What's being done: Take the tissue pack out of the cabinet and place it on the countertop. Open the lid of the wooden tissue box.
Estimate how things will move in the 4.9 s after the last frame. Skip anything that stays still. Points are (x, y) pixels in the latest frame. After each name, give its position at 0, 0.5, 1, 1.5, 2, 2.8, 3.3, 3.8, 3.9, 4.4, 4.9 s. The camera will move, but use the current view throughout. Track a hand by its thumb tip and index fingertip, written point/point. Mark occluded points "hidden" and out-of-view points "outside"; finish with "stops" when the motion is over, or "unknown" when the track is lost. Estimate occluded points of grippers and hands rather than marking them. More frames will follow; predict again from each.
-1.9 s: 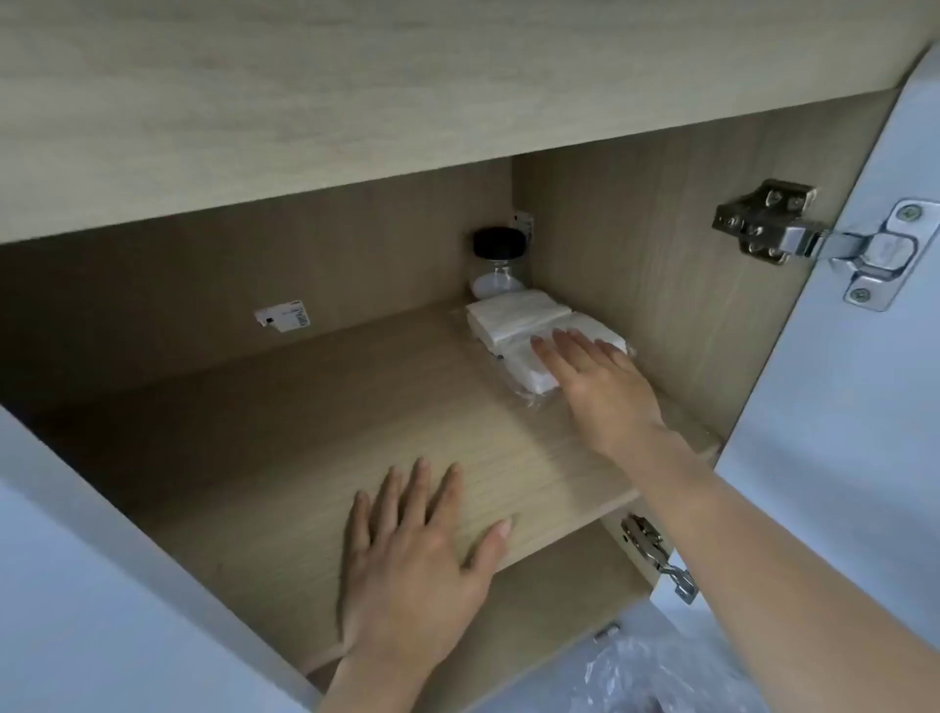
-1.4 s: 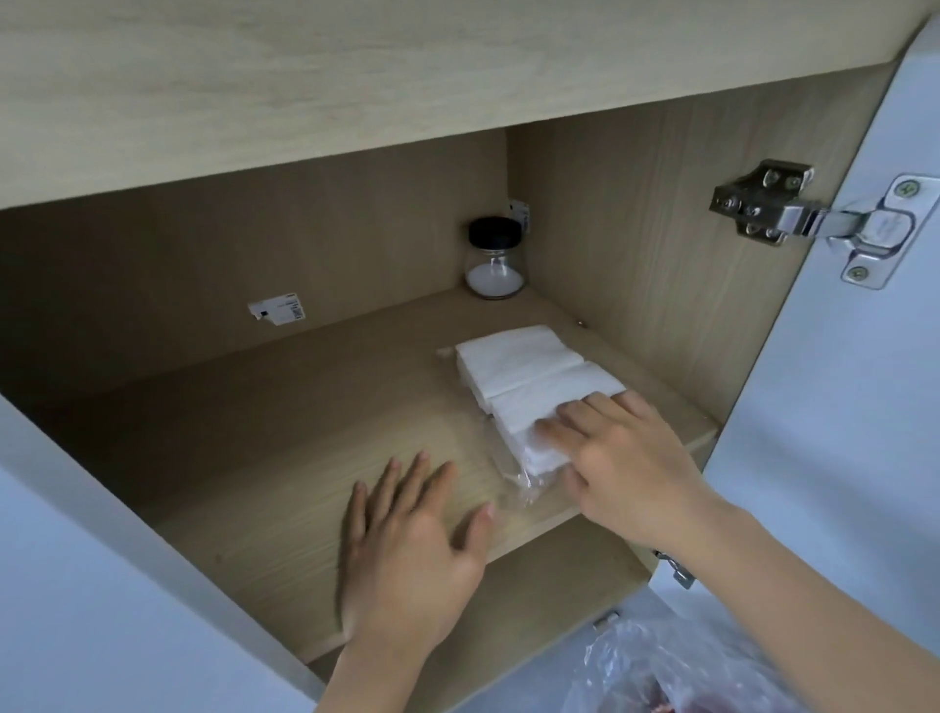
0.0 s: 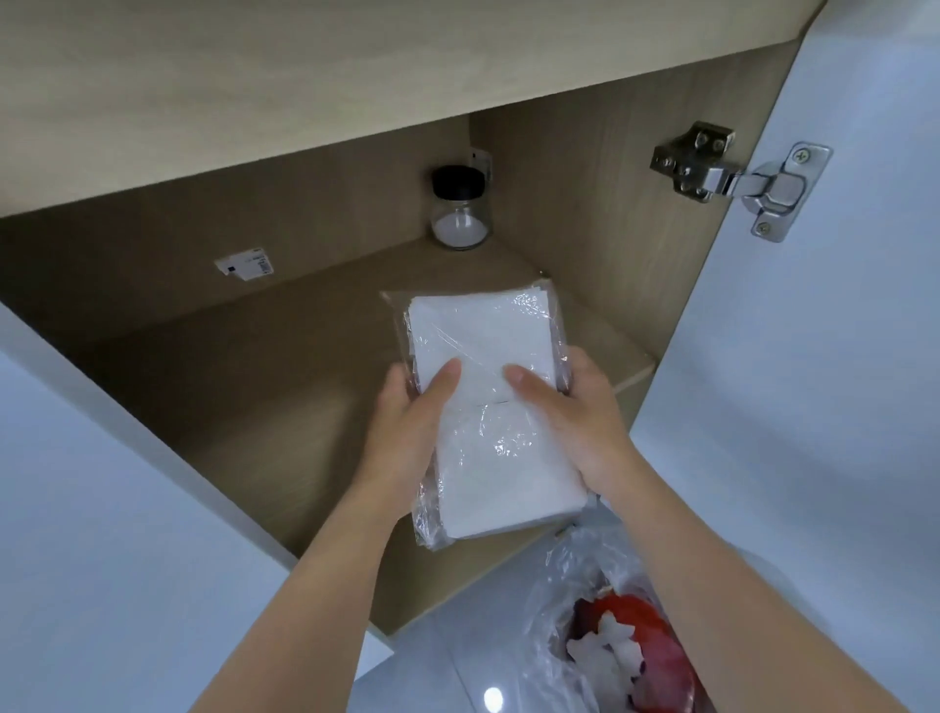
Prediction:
clear plastic tissue bag: (491, 412) (662, 445) hidden hidden hidden hidden outside outside stops
stack of white tissues: (507, 468) (732, 591) hidden hidden hidden hidden outside outside stops
stack of white tissues: (482, 347) (643, 304) hidden hidden hidden outside outside outside stops
left hand: (464, 360)/(456, 363) (583, 330)/(548, 350) unknown
right hand: (505, 370)/(520, 359) (698, 349)/(733, 332) unknown

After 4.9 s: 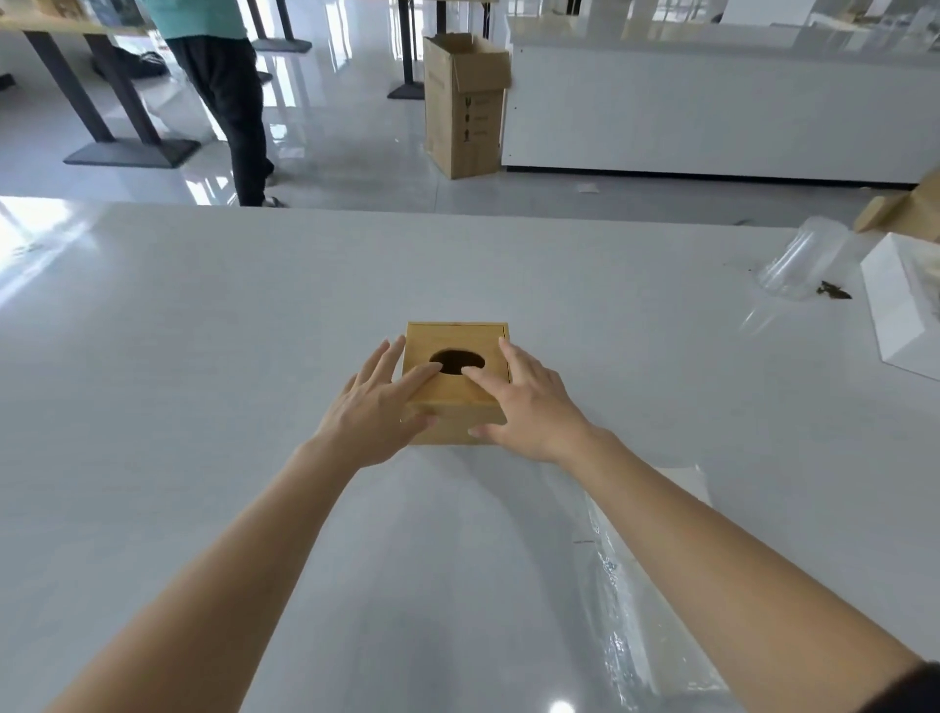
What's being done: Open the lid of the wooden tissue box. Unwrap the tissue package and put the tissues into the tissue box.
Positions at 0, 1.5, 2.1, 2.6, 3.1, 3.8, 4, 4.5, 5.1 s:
wooden tissue box with hinged lid: (457, 381) (459, 474) (456, 468) (463, 450) (455, 450) stops
left hand: (438, 412)/(438, 351) (437, 445)/(434, 403) (408, 409)/(418, 411) (407, 384)/(411, 398) (412, 393)/(371, 352) (609, 504)/(567, 419) (671, 537)/(630, 448) (687, 590)/(627, 501) (621, 505)/(603, 514)
right hand: (467, 422)/(463, 357) (497, 489)/(464, 426) (506, 437)/(506, 426) (508, 383)/(515, 402) (512, 405)/(533, 360) (653, 510)/(680, 420) (703, 537)/(727, 445) (729, 593)/(724, 491) (704, 592)/(677, 555)

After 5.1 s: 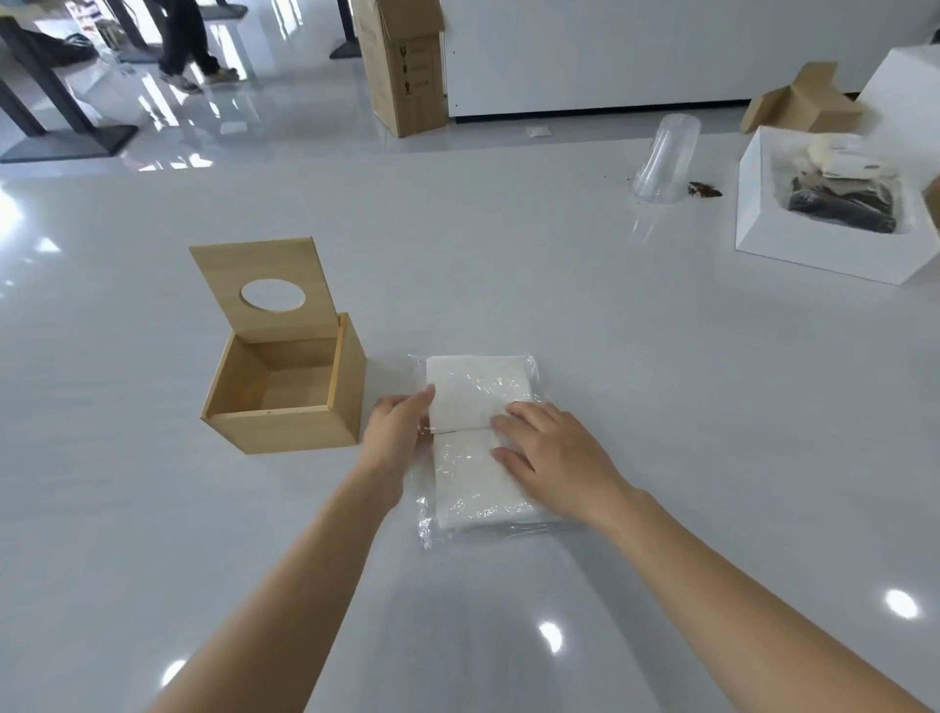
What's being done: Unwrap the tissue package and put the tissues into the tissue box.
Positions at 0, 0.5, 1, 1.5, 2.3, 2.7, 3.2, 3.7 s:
clear plastic tissue bag: (485, 444) (522, 405) (600, 417) (621, 494) (643, 505) (648, 512) (648, 512) (643, 504)
stack of white tissues: (489, 476) (531, 447) (634, 439) (648, 462) (646, 438) stops
stack of white tissues: (479, 391) (509, 345) (597, 352) (606, 377) (602, 353) stops
left hand: (433, 387)/(432, 402) (482, 333)/(508, 352) (527, 403)/(531, 389) (529, 473)/(522, 408) (561, 459)/(516, 385) (696, 549)/(664, 478) (605, 661)/(644, 597) (654, 491)/(661, 497)
right hand: (492, 447)/(494, 428) (484, 390)/(510, 395) (626, 400)/(611, 374) (678, 423)/(671, 377) (647, 419)/(629, 367) (663, 409)/(678, 347) (704, 446)/(728, 387) (757, 435)/(756, 412)

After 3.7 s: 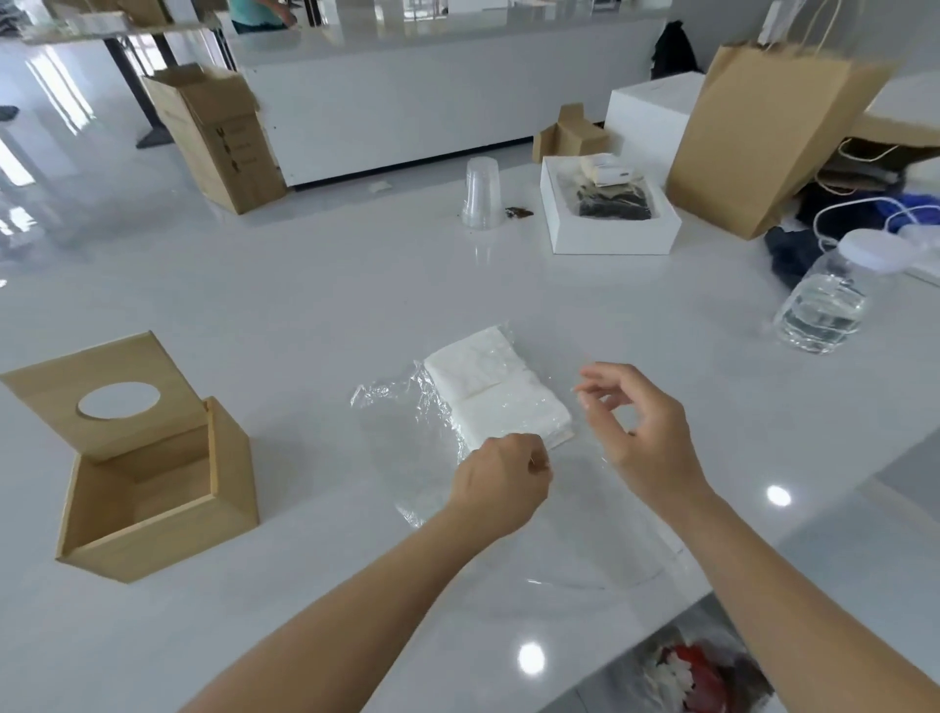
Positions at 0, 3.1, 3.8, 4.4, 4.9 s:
clear plastic tissue bag: (521, 470) (531, 446) (524, 431) (535, 428) (533, 405)
stack of white tissues: (511, 413) (532, 423) (635, 458) (799, 476) (647, 401)
left hand: (536, 460)/(544, 464) (476, 395)/(480, 361) (480, 396)/(482, 360) (487, 391)/(483, 359) (452, 389)/(437, 388)
right hand: (581, 387)/(576, 369) (522, 417)/(522, 425) (638, 456)/(642, 441) (807, 474)/(813, 448) (659, 400)/(653, 375)

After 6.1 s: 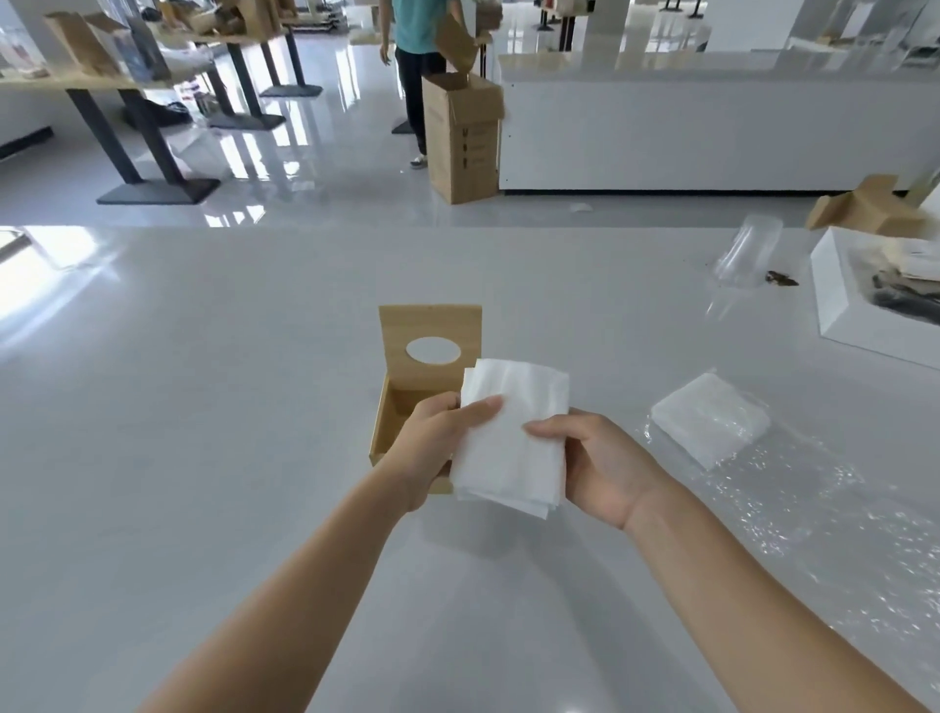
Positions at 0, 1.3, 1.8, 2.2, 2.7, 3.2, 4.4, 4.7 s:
stack of white tissues: (511, 435) (437, 409) (418, 391) (431, 401) (442, 412) (447, 420) (459, 427) (459, 428)
left hand: (505, 400)/(500, 414) (424, 388)/(431, 369) (403, 372)/(408, 369) (406, 392)/(407, 387) (417, 396)/(404, 367) (411, 408)/(420, 387) (420, 400)/(433, 401) (429, 408)/(439, 403)
right hand: (521, 428)/(500, 410) (433, 393)/(423, 364) (442, 379)/(457, 350) (454, 387)/(478, 371) (464, 392)/(480, 370) (479, 398)/(483, 373) (487, 413)/(470, 404) (480, 412)/(462, 405)

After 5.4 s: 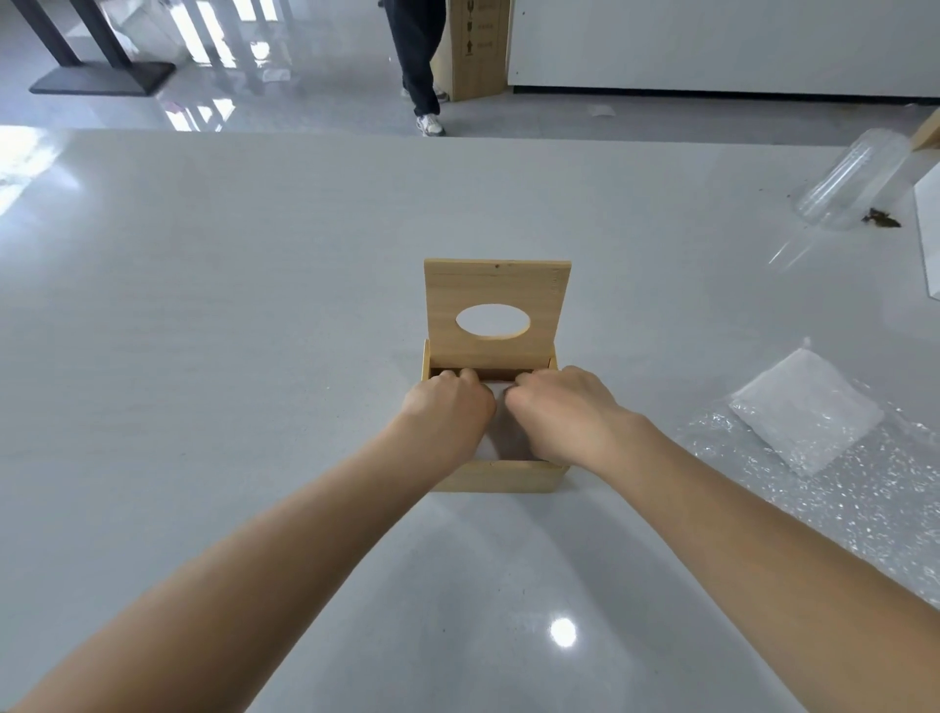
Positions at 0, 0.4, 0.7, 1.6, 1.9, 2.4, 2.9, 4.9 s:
clear plastic tissue bag: (834, 492) (834, 492) (834, 492) (834, 492) (834, 492) (834, 492) outside outside
stack of white tissues: (806, 409) (806, 409) (806, 409) (806, 409) (806, 409) (806, 409) (806, 409) (852, 472)
left hand: (457, 399)/(469, 388) (505, 407)/(507, 367) (557, 440)/(518, 329) outside/(895, 455) outside outside outside (806, 435)/(798, 449)
right hand: (535, 409)/(516, 410) (521, 395)/(523, 373) (540, 448)/(556, 337) outside outside outside outside (888, 467)/(887, 495)

